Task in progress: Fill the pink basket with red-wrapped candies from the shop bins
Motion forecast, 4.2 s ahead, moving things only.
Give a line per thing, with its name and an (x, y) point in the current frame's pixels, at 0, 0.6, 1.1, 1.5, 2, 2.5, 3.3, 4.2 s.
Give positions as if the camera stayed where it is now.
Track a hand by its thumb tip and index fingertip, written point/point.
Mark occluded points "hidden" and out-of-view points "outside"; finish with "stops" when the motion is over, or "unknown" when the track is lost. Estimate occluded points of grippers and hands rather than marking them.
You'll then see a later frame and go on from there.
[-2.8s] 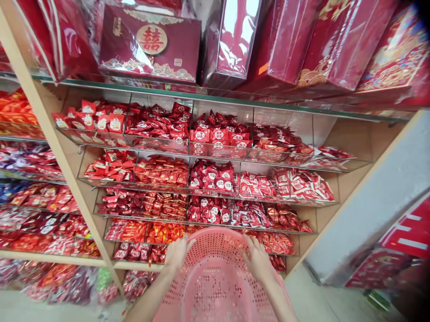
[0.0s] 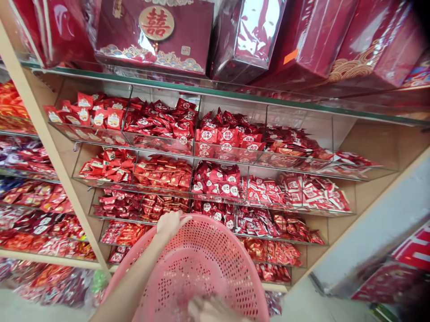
pink perforated plastic basket: (188, 279) (185, 279) (185, 296) (187, 294) (187, 280) (185, 268) (180, 270) (180, 281)
red candy packet with white heart: (215, 189) (213, 188) (204, 222) outside hidden hidden hidden (181, 321)
red candy packet with white heart: hidden hidden hidden hidden (215, 188) (215, 188) (212, 187) (181, 301)
left hand: (191, 216)/(180, 218) (186, 215)/(175, 216) (185, 216)/(173, 217) (187, 216)/(175, 217) (189, 215)/(177, 215) (187, 214)/(176, 215) (181, 216)/(171, 217) (182, 214)/(171, 217)
right hand: (193, 317)/(195, 297) (211, 186)/(215, 193) (213, 226)/(215, 231) outside outside unknown

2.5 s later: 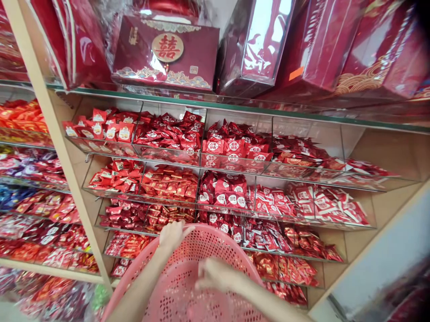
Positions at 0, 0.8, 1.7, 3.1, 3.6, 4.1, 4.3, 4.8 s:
pink perforated plastic basket: (191, 286) (186, 289) (187, 302) outside outside (192, 299) (196, 311) (197, 301)
red candy packet with white heart: (221, 199) (219, 197) outside outside hidden hidden hidden outside
red candy packet with white heart: hidden hidden hidden (196, 291) outside outside outside outside
left hand: (193, 226)/(182, 227) (188, 228)/(177, 229) (188, 226)/(177, 229) (193, 229)/(181, 229) (190, 230)/(179, 230) (191, 230)/(181, 233) (193, 233)/(182, 235) (193, 234)/(184, 237)

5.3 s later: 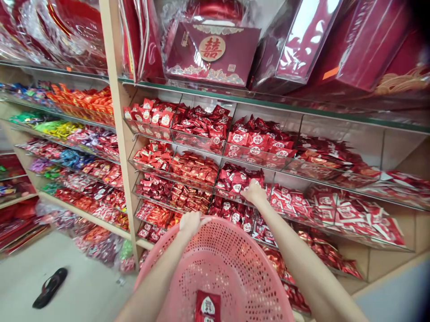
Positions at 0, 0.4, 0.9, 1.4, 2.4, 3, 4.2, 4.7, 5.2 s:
pink perforated plastic basket: (214, 282) (214, 303) (203, 290) (193, 279) (206, 251) (198, 270) (197, 269) (196, 267) (198, 254)
red candy packet with white heart: hidden outside (202, 307) hidden hidden hidden hidden hidden hidden
red candy packet with white heart: (208, 305) (209, 308) (199, 290) (191, 276) (202, 271) (197, 271) hidden hidden hidden
red candy packet with white heart: outside outside outside outside hidden (192, 311) (193, 308) (192, 306) hidden
red candy packet with white heart: (246, 188) (252, 188) (205, 286) (190, 298) hidden (195, 288) (195, 285) (195, 283) (194, 281)
red candy packet with white heart: hidden hidden hidden hidden (235, 176) (239, 178) (201, 267) (194, 265) (197, 261)
left hand: (210, 216)/(200, 218) (212, 218)/(201, 219) (207, 210)/(196, 210) (203, 206)/(194, 207) (211, 207)/(202, 208) (206, 206)/(196, 206) (206, 204)/(197, 204) (204, 202)/(196, 203) (204, 201)/(196, 202)
right hand: (243, 191)/(251, 183) (251, 189)/(258, 181) (209, 300)/(204, 286) (191, 315)/(192, 292) (231, 181)/(242, 179) (235, 181)/(244, 178) (197, 280)/(200, 262) (190, 278)/(193, 258) (238, 190)/(234, 184)

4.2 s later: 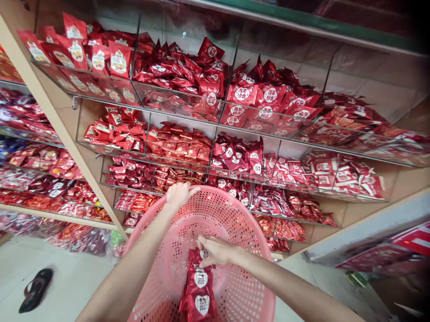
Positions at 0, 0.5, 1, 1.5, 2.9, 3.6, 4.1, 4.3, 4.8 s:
pink perforated plastic basket: (200, 261) (198, 259) (197, 244) (195, 248) (197, 261) (198, 265) (199, 265) (200, 265) (201, 248)
red candy packet with white heart: hidden hidden hidden (237, 153) (196, 255) (194, 263) (190, 266) (188, 273) (197, 266)
right hand: (201, 272)/(201, 250) (193, 272)/(192, 249) (238, 168)/(233, 162) (239, 166)/(234, 157) (194, 271)/(192, 250) (192, 278)/(191, 258) (185, 285)/(182, 255) (181, 292)/(182, 266) (232, 184)/(223, 177)

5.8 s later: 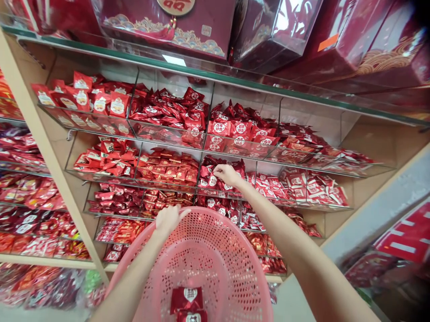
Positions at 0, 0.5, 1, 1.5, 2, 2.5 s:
pink perforated plastic basket: (193, 276) (191, 292) (191, 296) (190, 287) (188, 270) (185, 262)
red candy packet with white heart: (189, 296) (187, 295) (188, 294) (187, 291) (186, 289) (184, 287)
red candy packet with white heart: (218, 172) (208, 230) (191, 313) (188, 317) (185, 307) hidden
right hand: (216, 174)/(214, 175) (218, 220)/(219, 223) (204, 306)/(207, 303) (212, 296)/(210, 302) (236, 182)/(230, 179) (243, 177)/(244, 177)

